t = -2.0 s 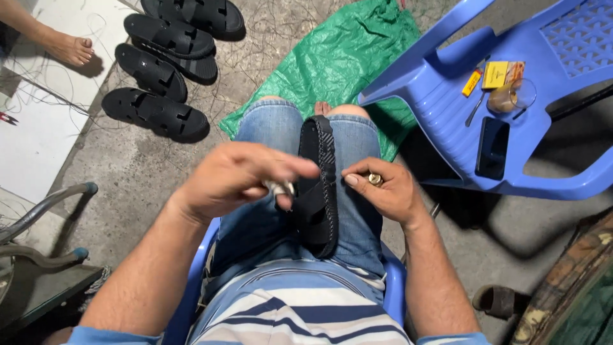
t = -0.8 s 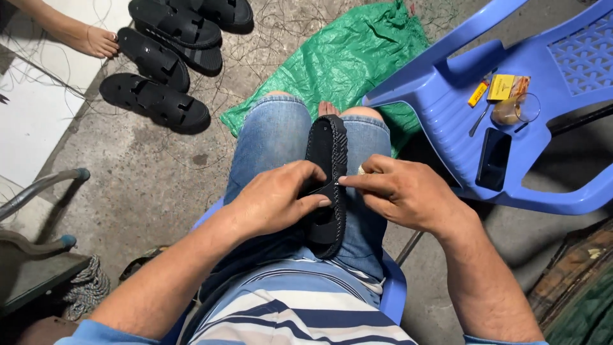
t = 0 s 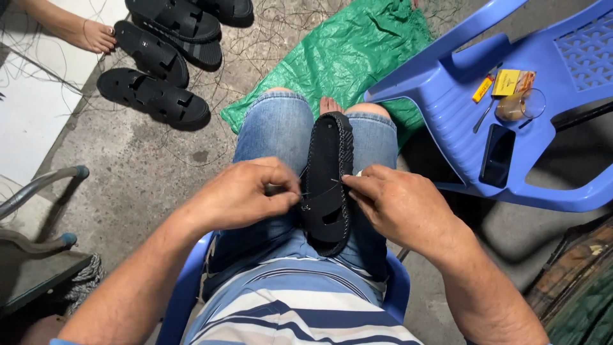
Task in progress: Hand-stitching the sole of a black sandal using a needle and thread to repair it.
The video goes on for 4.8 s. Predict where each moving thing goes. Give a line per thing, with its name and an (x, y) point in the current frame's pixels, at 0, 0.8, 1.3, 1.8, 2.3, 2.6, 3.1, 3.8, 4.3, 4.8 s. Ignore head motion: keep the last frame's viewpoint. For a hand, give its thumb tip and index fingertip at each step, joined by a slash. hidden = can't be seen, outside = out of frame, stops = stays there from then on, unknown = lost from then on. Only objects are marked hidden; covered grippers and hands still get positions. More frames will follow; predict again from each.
brass-handled stitching awl: (354, 184) (416, 185) (382, 182) (397, 188) (455, 199) (384, 183) (389, 183) (431, 191) (368, 179) (360, 182)
black stitching thread: (318, 193) (374, 179) (351, 176) (363, 182) (374, 188) (352, 179) (344, 179) (375, 195) hidden hidden
left hand: (298, 200)/(298, 196) (322, 189)/(353, 171) (344, 184)/(347, 177) (336, 204)/(339, 197) (306, 197)/(316, 180) (282, 172)/(296, 188) (327, 187)/(332, 165) (236, 144)/(229, 137) (333, 193)/(331, 184) (339, 188)/(341, 183)
right hand: (356, 195)/(346, 182) (427, 205)/(394, 172) (362, 178)/(355, 176) (388, 194)/(388, 190) (432, 187)/(438, 169) (360, 180)/(356, 178) (360, 176)/(357, 173) (431, 205)/(412, 182) (375, 188)/(354, 178) (367, 189)/(351, 179)

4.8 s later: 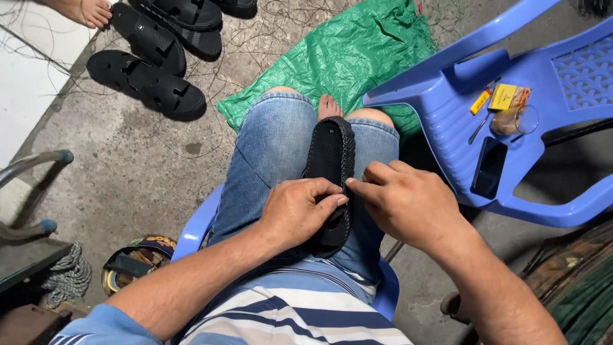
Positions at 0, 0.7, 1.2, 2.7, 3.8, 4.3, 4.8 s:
black sandal: (329, 186) (332, 185) (335, 186) (335, 191) (338, 190) (335, 193) (335, 198)
brass-handled stitching awl: (362, 190) (364, 186) (366, 190) (596, 213) (387, 186) (382, 199) (362, 225)
left hand: (341, 195)/(342, 190) (321, 195)/(327, 193) (320, 190)/(358, 170) (327, 204)/(338, 190) (321, 198)/(332, 155) (326, 200)/(337, 170) (330, 217)/(339, 181)
right hand: (368, 198)/(353, 186) (370, 200)/(353, 186) (371, 208)/(353, 185) (593, 199)/(592, 201) (362, 179)/(357, 172) (361, 192)/(356, 186) (342, 216)/(349, 202)

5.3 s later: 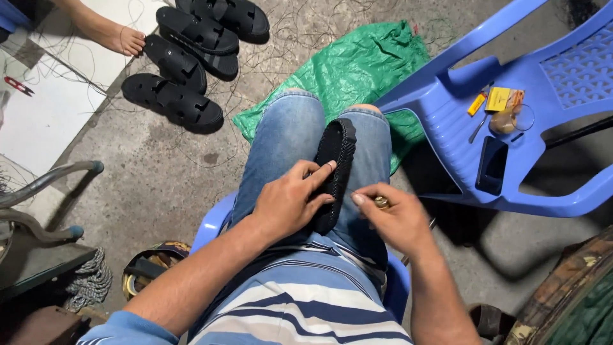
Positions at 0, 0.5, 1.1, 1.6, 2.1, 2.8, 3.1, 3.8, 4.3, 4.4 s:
black sandal: (332, 176) (317, 175) (332, 172) (334, 169) stops
brass-handled stitching awl: (380, 201) (361, 173) (360, 179) (359, 177) (363, 181) (358, 176) (362, 180) (391, 180) (379, 181) (380, 179)
black stitching thread: hidden hidden hidden hidden hidden (329, 178) (336, 177) (352, 175) (345, 176) (341, 173)
left hand: (330, 201)/(332, 164) (298, 175)/(307, 172) (325, 188)/(325, 171) (335, 182)/(332, 178) (340, 181)/(341, 179) (316, 183)/(316, 179) (345, 180)/(352, 175) (336, 174)/(339, 164) (323, 178)/(329, 164) (321, 178)/(327, 163)
right hand: (356, 198)/(353, 193) (339, 173)/(334, 159) (367, 190)/(352, 176) (364, 190)/(349, 176) (366, 192)/(351, 177) (360, 189)/(350, 174) (359, 186)/(350, 175) (397, 199)/(376, 175) (358, 179)/(358, 173) (356, 180)/(357, 175)

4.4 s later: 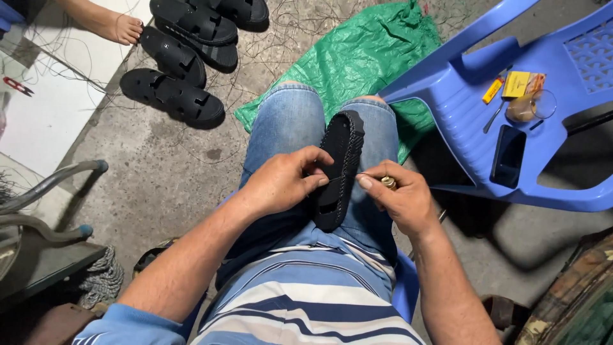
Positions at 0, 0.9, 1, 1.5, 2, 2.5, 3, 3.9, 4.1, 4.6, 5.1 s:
brass-handled stitching awl: (386, 181) (556, 168) (404, 179) (384, 183) (388, 191) (382, 183) (384, 181) (368, 177) (372, 176) (371, 173) (372, 180)
black stitching thread: (345, 176) (340, 178) (339, 178) (352, 178) (316, 169) (285, 161) (296, 170) hidden hidden hidden hidden
left hand: (324, 182)/(330, 165) (314, 187)/(321, 179) (313, 187)/(317, 182) (339, 191)/(336, 168) (339, 188)/(346, 162) (178, 122)/(169, 117) (244, 170)/(252, 168) (340, 179)/(339, 175) (346, 179)/(346, 176) (352, 178)/(353, 174) (339, 184)/(342, 182)
right hand: (361, 183)/(361, 177) (537, 143)/(563, 134) (398, 171)/(404, 149) (361, 180)/(359, 175) (364, 192)/(365, 195) (382, 196)/(364, 170) (382, 189)/(368, 175) (373, 184)/(353, 172) (377, 184)/(358, 174) (373, 182)/(362, 169) (372, 189)/(358, 173)

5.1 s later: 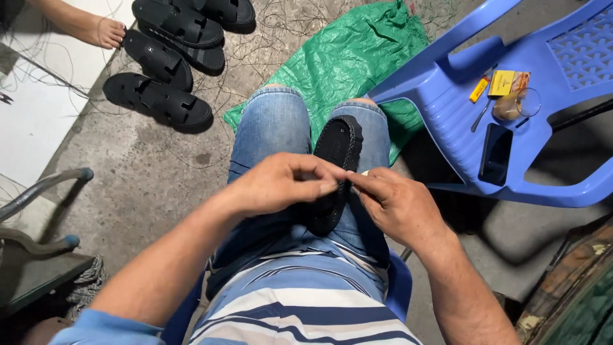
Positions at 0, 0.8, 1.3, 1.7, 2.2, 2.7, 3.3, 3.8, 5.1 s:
brass-handled stitching awl: (361, 184) (375, 191) (376, 181) (373, 178) (369, 174) (377, 179) (385, 182) (360, 180) (365, 177)
black stitching thread: hidden hidden (327, 175) (327, 176) (327, 178) (342, 171) hidden hidden hidden
left hand: (327, 189)/(331, 187) (319, 178)/(328, 156) (308, 188)/(316, 160) (311, 176)/(316, 162) (304, 185)/(305, 181) (328, 183)/(331, 164) (297, 164)/(305, 166) (301, 177)/(311, 159) (334, 183)/(335, 178)
right hand: (361, 192)/(347, 177) (356, 191)/(354, 173) (356, 177)/(351, 184) (376, 161)/(371, 156) (363, 171)/(364, 158) (354, 174)/(349, 170) (376, 182)/(362, 172) (361, 190)/(345, 175) (367, 185)/(355, 171)

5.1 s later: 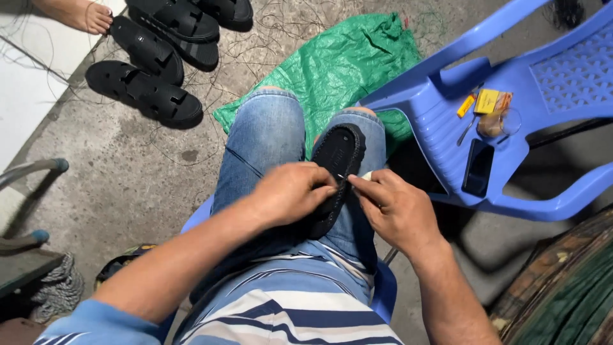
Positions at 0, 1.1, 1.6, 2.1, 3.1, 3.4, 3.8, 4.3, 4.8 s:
black sandal: (332, 178) (331, 181) (331, 186) (311, 189) (322, 178) (304, 185) stops
brass-handled stitching awl: (360, 185) (395, 197) (377, 200) (597, 301) (394, 213) (366, 196) (337, 168) (331, 167) (324, 168)
left hand: (330, 189)/(330, 184) (317, 179)/(355, 166) (347, 199)/(355, 174) (299, 167)/(300, 158) (335, 178)/(331, 135) (304, 188)/(302, 152) (296, 184)/(291, 154) (299, 186)/(295, 158) (302, 186)/(302, 160)
right hand: (362, 193)/(351, 178) (401, 217)/(376, 185) (380, 195)/(390, 161) (586, 297)/(606, 309) (392, 222)/(390, 197) (364, 205)/(353, 187) (344, 172)/(335, 164) (335, 171)/(326, 163) (324, 170)/(315, 164)

